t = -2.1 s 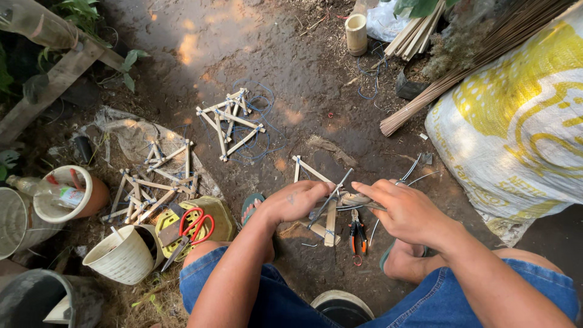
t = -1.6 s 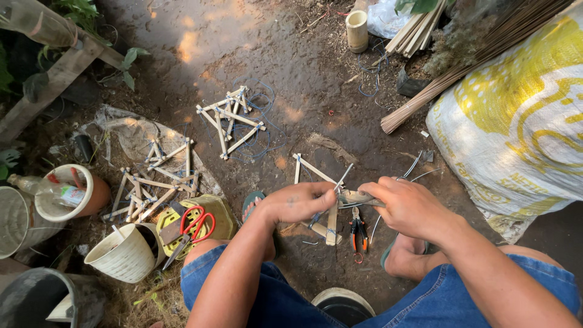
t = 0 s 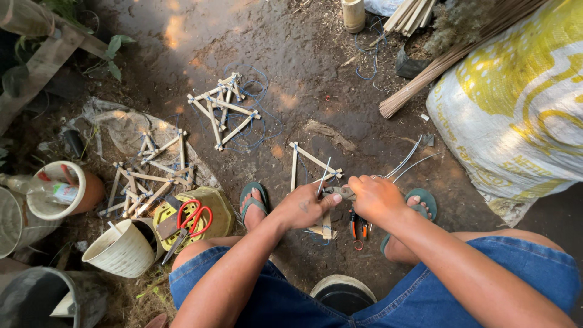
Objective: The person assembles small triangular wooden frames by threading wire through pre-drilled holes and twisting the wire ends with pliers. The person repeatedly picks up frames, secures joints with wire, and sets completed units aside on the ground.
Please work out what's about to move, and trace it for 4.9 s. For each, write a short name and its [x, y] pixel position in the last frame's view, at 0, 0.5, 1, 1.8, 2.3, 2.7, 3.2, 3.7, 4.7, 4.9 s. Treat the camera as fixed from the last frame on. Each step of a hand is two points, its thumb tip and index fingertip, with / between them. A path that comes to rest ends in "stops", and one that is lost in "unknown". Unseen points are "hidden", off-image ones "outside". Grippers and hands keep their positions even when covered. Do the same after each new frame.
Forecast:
grey metal pliers: [343, 191] [360, 161] [379, 137] [371, 144] [396, 127] [376, 134] [374, 136] [365, 149] [369, 148] [376, 137]
small wooden triangle frame with wire: [324, 222] [321, 198] [349, 190] [342, 166] [352, 153] [356, 181] [343, 168] [334, 163] [337, 170] [342, 165]
left hand: [340, 198]/[331, 193] [326, 198]/[320, 174] [350, 204]/[346, 166] [317, 157]/[319, 160] [330, 174]/[331, 163] [341, 181]/[344, 153] [349, 184]/[332, 161] [337, 163]/[323, 156] [346, 185]/[329, 151] [345, 184]/[329, 150]
right hand: [357, 197]/[354, 188] [352, 179]/[352, 166] [357, 159]/[360, 163] [357, 159]/[360, 154] [375, 146]/[372, 143] [367, 158]/[361, 159] [362, 158]/[358, 150] [349, 168]/[343, 162] [347, 167]/[350, 166] [355, 159]/[360, 161]

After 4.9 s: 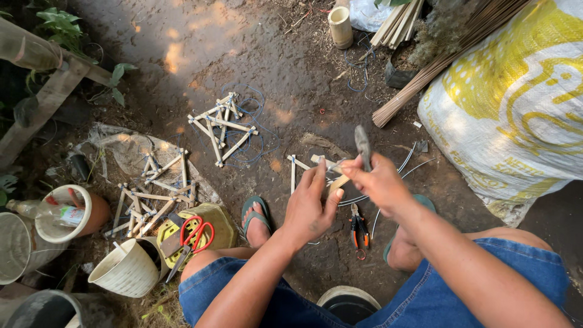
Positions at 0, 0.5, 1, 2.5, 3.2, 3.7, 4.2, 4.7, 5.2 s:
grey metal pliers: [363, 147] [371, 132] [372, 137] [335, 194] [341, 195] [334, 191] [363, 199] [347, 206] [343, 208]
small wooden triangle frame with wire: [333, 175] [346, 186] [336, 173] [301, 155] [310, 160] [318, 163] [316, 186] [327, 207] [328, 214]
left hand: [338, 193]/[320, 161] [327, 179]/[336, 175] [331, 182]/[328, 176] [308, 160]/[305, 146] [324, 176]/[309, 144] [307, 172]/[322, 152] [300, 166]/[320, 182] [318, 176]/[320, 195] [325, 184]/[327, 191]
right hand: [346, 169]/[351, 170] [354, 156]/[348, 148] [356, 157]/[351, 153] [346, 216]/[326, 198] [345, 209]/[336, 212] [342, 211]/[324, 184] [379, 220]/[359, 219] [362, 221]/[343, 222] [347, 220]/[347, 222]

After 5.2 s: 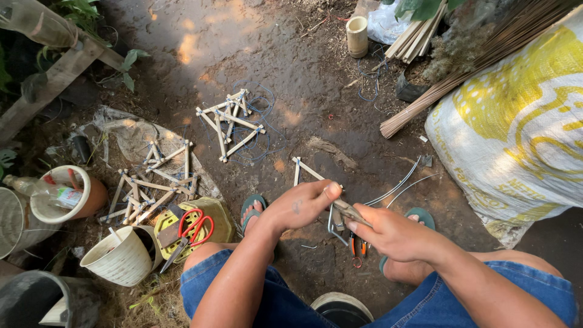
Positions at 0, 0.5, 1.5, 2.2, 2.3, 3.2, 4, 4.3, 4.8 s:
grey metal pliers: [351, 213] [345, 222] [341, 218] [366, 183] [378, 172] [398, 155] [382, 153] [375, 186] [350, 202]
small wooden triangle frame with wire: [336, 217] [331, 223] [329, 220] [322, 173] [325, 165] [346, 177] [350, 215] [325, 215] [326, 217]
left hand: [338, 187]/[336, 194] [338, 198]/[333, 198] [336, 192]/[330, 198] [293, 149]/[320, 151] [298, 150]/[320, 144] [359, 187]/[334, 148] [346, 205]/[357, 179] [320, 207]/[328, 177] [323, 210]/[323, 180]
right hand: [354, 225]/[354, 227] [346, 233]/[351, 229] [348, 230]/[351, 221] [364, 203]/[354, 199] [363, 191]/[354, 186] [376, 171]/[370, 165] [375, 177]/[364, 174] [383, 210]/[371, 197] [375, 224]/[359, 186]

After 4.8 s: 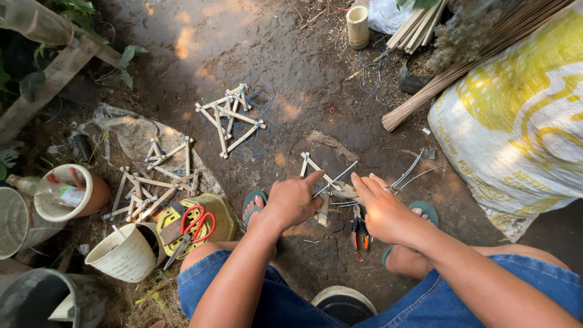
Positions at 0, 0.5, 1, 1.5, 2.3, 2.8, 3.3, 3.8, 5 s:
grey metal pliers: [347, 192] [342, 194] [342, 194] [342, 195] [343, 196] [343, 195] [344, 198] [359, 158] [367, 148]
small wooden triangle frame with wire: [323, 208] [325, 214] [323, 218] [323, 220] [324, 222] [327, 220] [325, 211] [330, 164] [335, 168]
left hand: [320, 201]/[320, 171] [323, 204]/[320, 182] [323, 206]/[326, 186] [323, 207]/[326, 185] [323, 209]/[325, 191] [326, 207]/[326, 190] [322, 199]/[325, 183] [335, 182]/[312, 145] [319, 143]/[333, 150]
right hand: [373, 213]/[357, 175] [367, 209]/[353, 179] [359, 207]/[350, 182] [358, 208]/[352, 189] [360, 208]/[359, 195] [361, 204]/[360, 196] [363, 201]/[358, 189] [351, 173]/[350, 175] [358, 164]/[353, 151]

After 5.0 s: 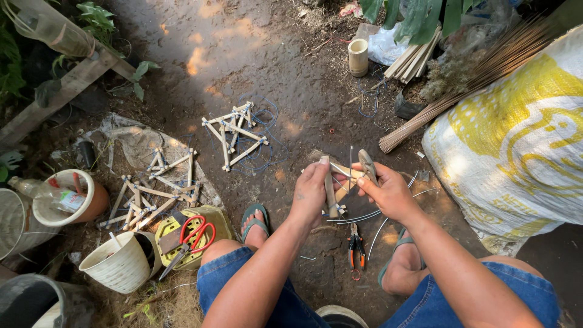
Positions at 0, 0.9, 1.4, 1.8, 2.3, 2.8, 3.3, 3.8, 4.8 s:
grey metal pliers: [367, 167] [369, 163] [390, 192] [362, 203] [360, 243] [356, 247] stops
small wooden triangle frame with wire: [338, 184] [336, 181] [324, 202] [325, 212] [327, 186] [339, 208] [340, 211] [339, 208] [342, 213]
left hand: [324, 159]/[336, 167] [321, 152]/[335, 158] [328, 174]/[333, 181] [333, 183]/[336, 190] [333, 191]/[336, 183] [340, 207]/[346, 204] [345, 211]/[347, 209] [346, 206]/[346, 208] [350, 211]/[343, 213]
right hand: [359, 181]/[354, 169] [359, 176]/[354, 164] [384, 212]/[370, 193] [374, 218]/[357, 186] [376, 263]/[342, 246] [373, 266]/[341, 257] [371, 264]/[345, 262] [357, 258]/[358, 269] [363, 259]/[356, 270]

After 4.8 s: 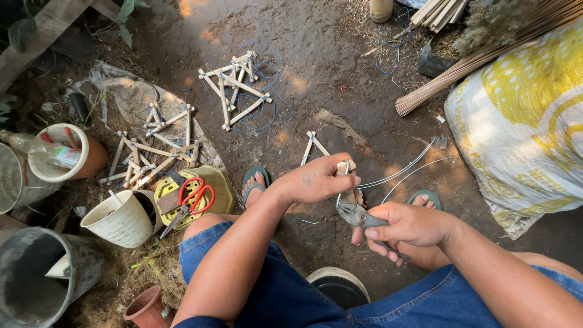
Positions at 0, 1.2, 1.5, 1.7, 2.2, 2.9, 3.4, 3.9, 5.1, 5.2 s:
grey metal pliers: [359, 216] [356, 216] [357, 210] [353, 210] [363, 189] [415, 128] [447, 120] [453, 122] hidden hidden
small wooden triangle frame with wire: [349, 182] [346, 187] [343, 183] [337, 183] [321, 144] [354, 147] [376, 158] [387, 169] hidden hidden
larger wooden triangle frame: [315, 149] [315, 149] [315, 149] [315, 149] [315, 149] [315, 149] [315, 149] [315, 149] outside outside
left hand: [358, 182]/[350, 182] [356, 178]/[347, 182] [351, 175]/[349, 181] [347, 174]/[344, 178] [293, 130]/[313, 133] [324, 126]/[350, 124] [348, 150]/[355, 131] [339, 139]/[345, 136] unknown
right hand: [368, 232]/[359, 242] [363, 230]/[365, 237] [366, 228]/[370, 233] [360, 222]/[360, 227] [368, 207]/[355, 202] [395, 152]/[390, 135] [407, 145]/[415, 127] [425, 145]/[423, 136] unknown

